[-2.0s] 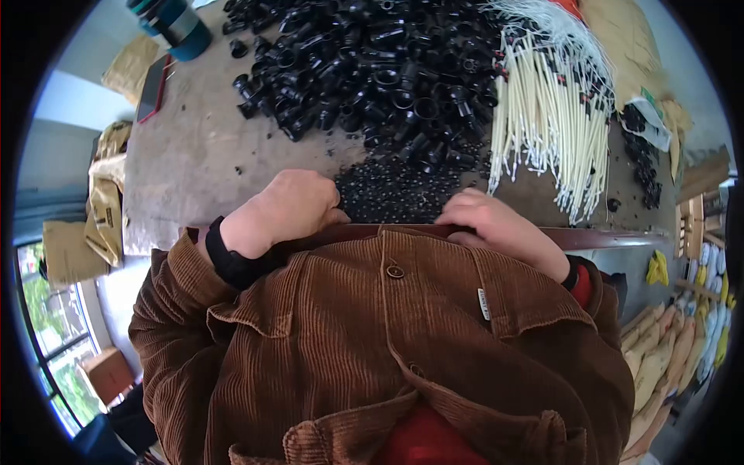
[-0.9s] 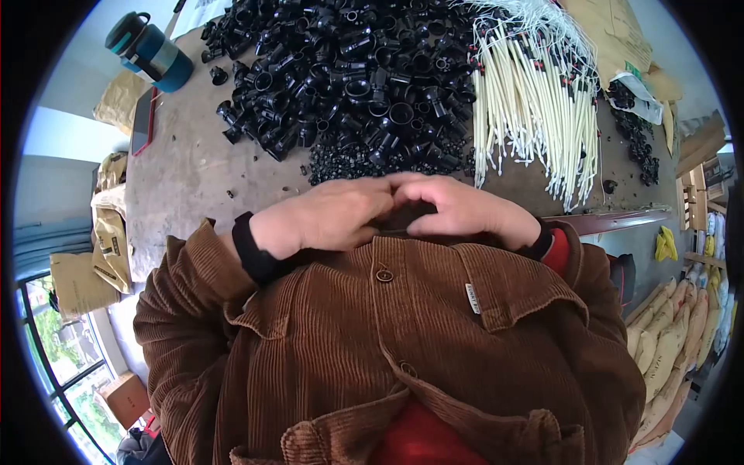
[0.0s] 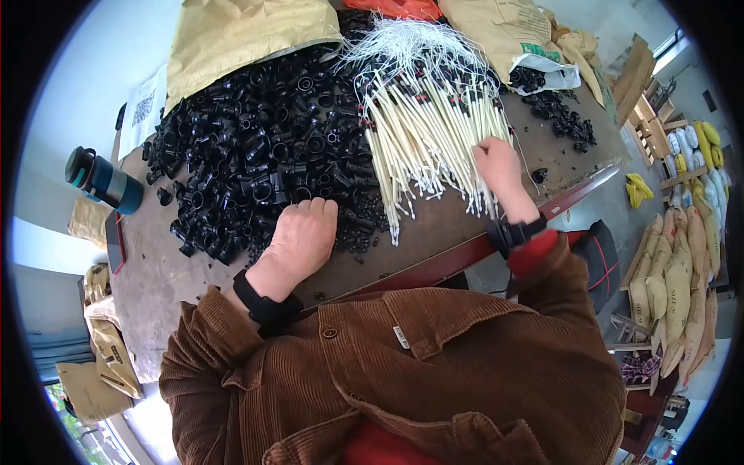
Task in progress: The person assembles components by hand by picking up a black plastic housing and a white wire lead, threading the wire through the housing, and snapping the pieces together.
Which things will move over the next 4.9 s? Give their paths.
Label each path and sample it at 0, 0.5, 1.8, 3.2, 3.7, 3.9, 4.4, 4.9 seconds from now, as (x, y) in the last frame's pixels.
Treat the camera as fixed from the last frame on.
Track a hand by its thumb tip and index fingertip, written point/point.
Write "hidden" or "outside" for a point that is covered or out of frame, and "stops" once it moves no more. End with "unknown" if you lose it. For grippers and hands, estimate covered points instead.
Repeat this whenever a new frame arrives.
black plastic housing: hidden (265, 239) (273, 242) (262, 254) (276, 257) (271, 262) (270, 265) (285, 267)
white rod with cord: hidden (437, 179) (307, 219) (286, 239) (297, 250) (291, 252) (290, 257) (205, 297)
left hand: (321, 224)/(323, 219) (273, 252)/(271, 231) (276, 256)/(276, 232) (280, 257)/(279, 254) (283, 267)/(284, 249) (282, 277)/(282, 249) (282, 278)/(280, 249) (292, 277)/(292, 251)
right hand: (476, 144)/(481, 144) (432, 130)/(429, 131) (322, 265)/(329, 261) (302, 251)/(306, 247) (309, 237)/(309, 234) (301, 244)/(299, 243) (300, 252)/(296, 248) (311, 267)/(280, 223)

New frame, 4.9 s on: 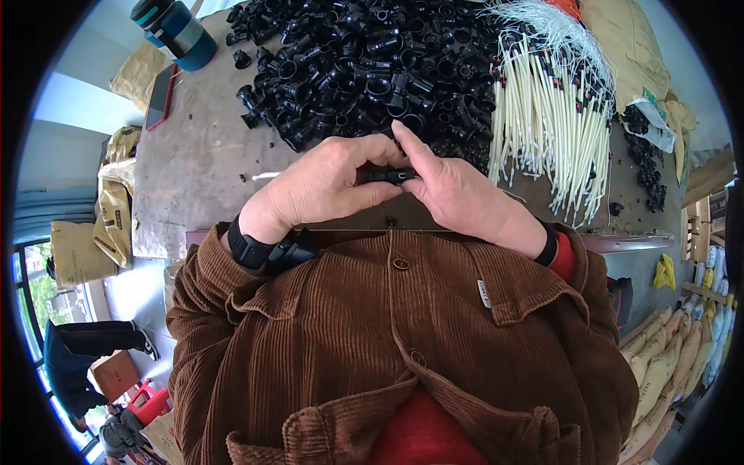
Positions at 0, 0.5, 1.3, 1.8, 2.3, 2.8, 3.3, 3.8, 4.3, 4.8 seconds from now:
black plastic housing: (385, 176) (388, 171) hidden hidden (332, 223) (362, 224) (390, 189) (382, 189) (379, 195) (377, 185)
white rod with cord: (267, 176) (257, 187) hidden hidden (288, 241) (305, 251) (339, 228) (347, 218) (347, 220) (344, 211)
left hand: (394, 189)/(405, 161) (376, 196)/(395, 169) (343, 210)/(340, 204) (354, 211)/(344, 203) (304, 197)/(292, 227) (282, 256)/(284, 255) (319, 171)/(315, 159) (345, 180)/(358, 168) (336, 208)/(338, 179) (351, 175)/(353, 155)
right hand: (408, 188)/(399, 126) (412, 178)/(397, 160) (361, 200)/(359, 195) (360, 194)/(357, 173) (358, 192)/(344, 187) (361, 205)/(364, 209) (395, 170)/(396, 174) (377, 164)/(378, 169) (372, 171)/(366, 168) (372, 161)/(375, 161)

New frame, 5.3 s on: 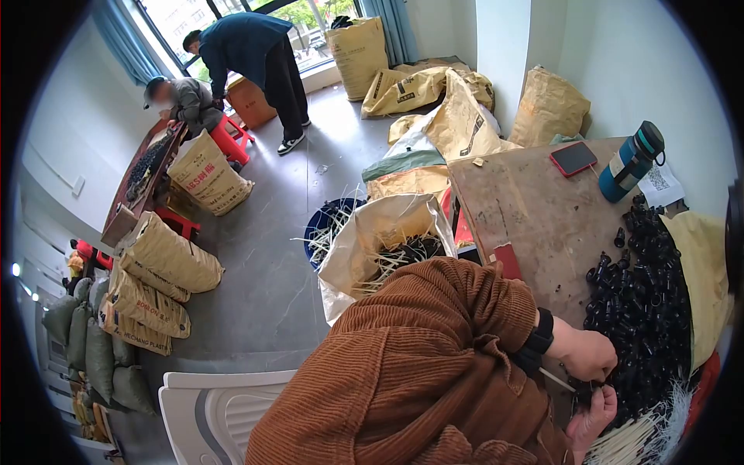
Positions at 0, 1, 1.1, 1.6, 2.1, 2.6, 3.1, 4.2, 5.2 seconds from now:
black plastic housing: (582, 396) (577, 396) (577, 395) (590, 376) hidden hidden hidden hidden hidden
white rod with cord: (557, 380) (549, 380) (550, 380) (551, 366) (560, 365) (556, 358) hidden hidden hidden
left hand: (597, 383)/(593, 379) (590, 397)/(580, 378) (588, 398)/(577, 380) (599, 370)/(591, 364) (592, 368)/(586, 360) (594, 373)/(588, 367) (596, 385)/(580, 387) (605, 403)/(584, 408) (589, 323)/(592, 318)
right hand: (599, 388)/(599, 390) (587, 387)/(590, 393) (586, 385)/(589, 392) (624, 399)/(620, 402) (657, 365)/(657, 362) (601, 377)/(605, 367) (602, 391)/(607, 380) (602, 396)/(600, 392) (578, 412)/(580, 406)

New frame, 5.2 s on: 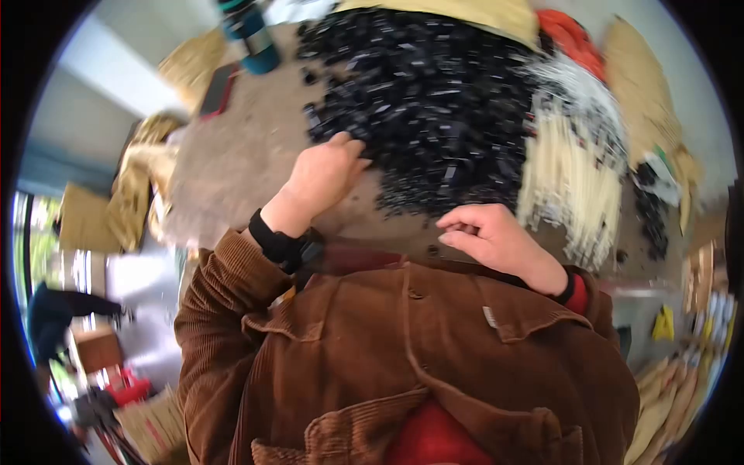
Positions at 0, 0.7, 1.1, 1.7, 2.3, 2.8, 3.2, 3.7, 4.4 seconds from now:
black plastic housing: hidden (356, 151) (370, 162) (388, 182) (380, 172) (385, 149) (399, 180) (398, 190) (396, 204)
white rod with cord: hidden hidden (532, 186) (470, 152) (418, 166) (415, 138) (346, 227) (425, 192) (423, 202)
left hand: (349, 170)/(346, 163) (363, 159)/(359, 140) (371, 173)/(376, 151) (393, 196)/(400, 172) (379, 185)/(391, 161) (383, 163)/(384, 140) (402, 192)/(407, 177) (416, 202)/(418, 202) (400, 219)/(407, 192)
right hand: (446, 236)/(442, 226) (581, 153)/(581, 154) (554, 143)/(548, 140) (498, 141)/(495, 137) (457, 189)/(457, 178) (464, 173)/(456, 184) (445, 168)/(437, 175) (425, 204)/(432, 201) (437, 202)/(438, 198)

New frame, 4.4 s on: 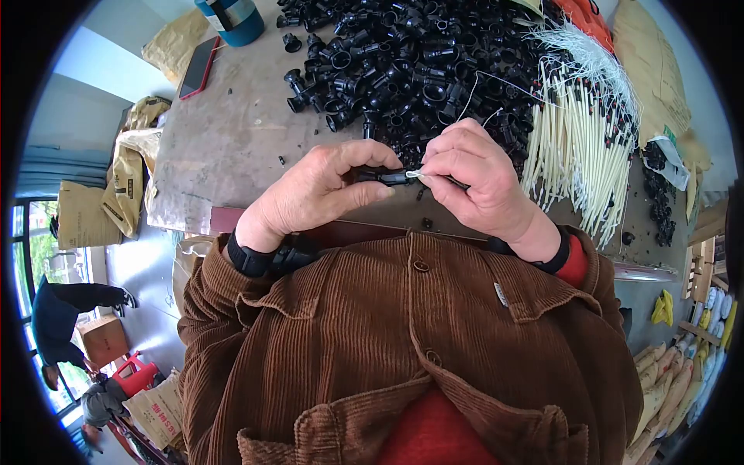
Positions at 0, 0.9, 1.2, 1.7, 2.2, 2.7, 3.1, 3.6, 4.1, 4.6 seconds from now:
black plastic housing: (381, 177) (390, 173) (394, 174) (397, 195) (401, 219) (436, 189) (435, 191) (437, 200) (422, 190) (406, 171)
white rod with cord: (413, 174) (415, 173) (402, 187) (379, 212) (356, 237) (374, 223) (377, 223) (379, 228) (372, 223) (371, 190)
left hand: (386, 195)/(394, 163) (391, 191)/(393, 162) (398, 190)/(405, 173) (398, 202)/(385, 190) (404, 200)/(381, 229) (302, 195)/(309, 188) (362, 168)/(362, 161) (380, 173)/(376, 164) (369, 144)/(372, 146) (405, 130)/(409, 127)
right hand: (428, 174)/(430, 171) (428, 173)/(411, 138) (418, 191)/(404, 162) (419, 178)/(408, 154) (416, 184)/(409, 181) (437, 159)/(435, 165) (436, 161)/(435, 167) (435, 170)/(436, 176) (420, 164)/(418, 166) (411, 142)/(408, 139)

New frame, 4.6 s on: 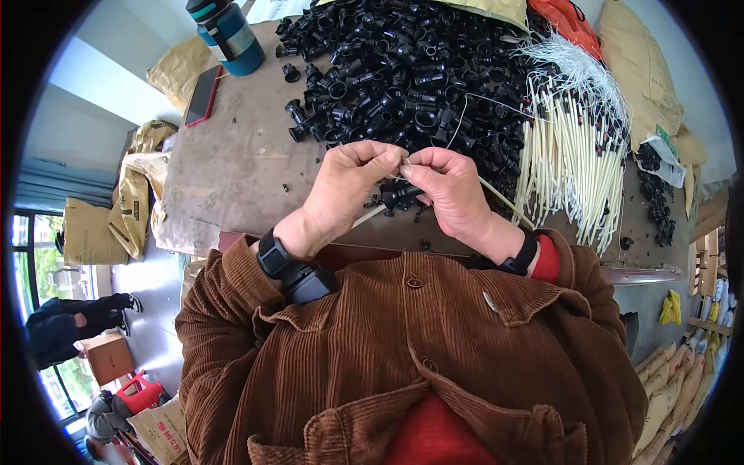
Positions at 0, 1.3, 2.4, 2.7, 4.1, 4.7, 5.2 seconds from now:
black plastic housing: (401, 196) (429, 202) hidden hidden hidden hidden hidden
white rod with cord: (369, 215) (375, 242) hidden hidden hidden hidden hidden
white rod with cord: (503, 200) hidden (481, 179) (525, 169) (301, 177) (342, 227) (422, 195)
black plastic housing: hidden hidden (336, 149) (350, 151) (408, 187) (390, 183) (387, 190)
left hand: (398, 158)/(402, 155) (426, 199)/(413, 211) (327, 167)/(325, 145) (345, 164)/(347, 138) (405, 192)/(419, 170) (393, 196)/(402, 185) (406, 194)/(406, 197)
right hand: (404, 168)/(401, 166) (458, 114)/(455, 134) (501, 203)/(505, 193) (512, 155)/(506, 150) (425, 156)/(410, 141) (438, 164)/(437, 173) (428, 199)/(428, 194)

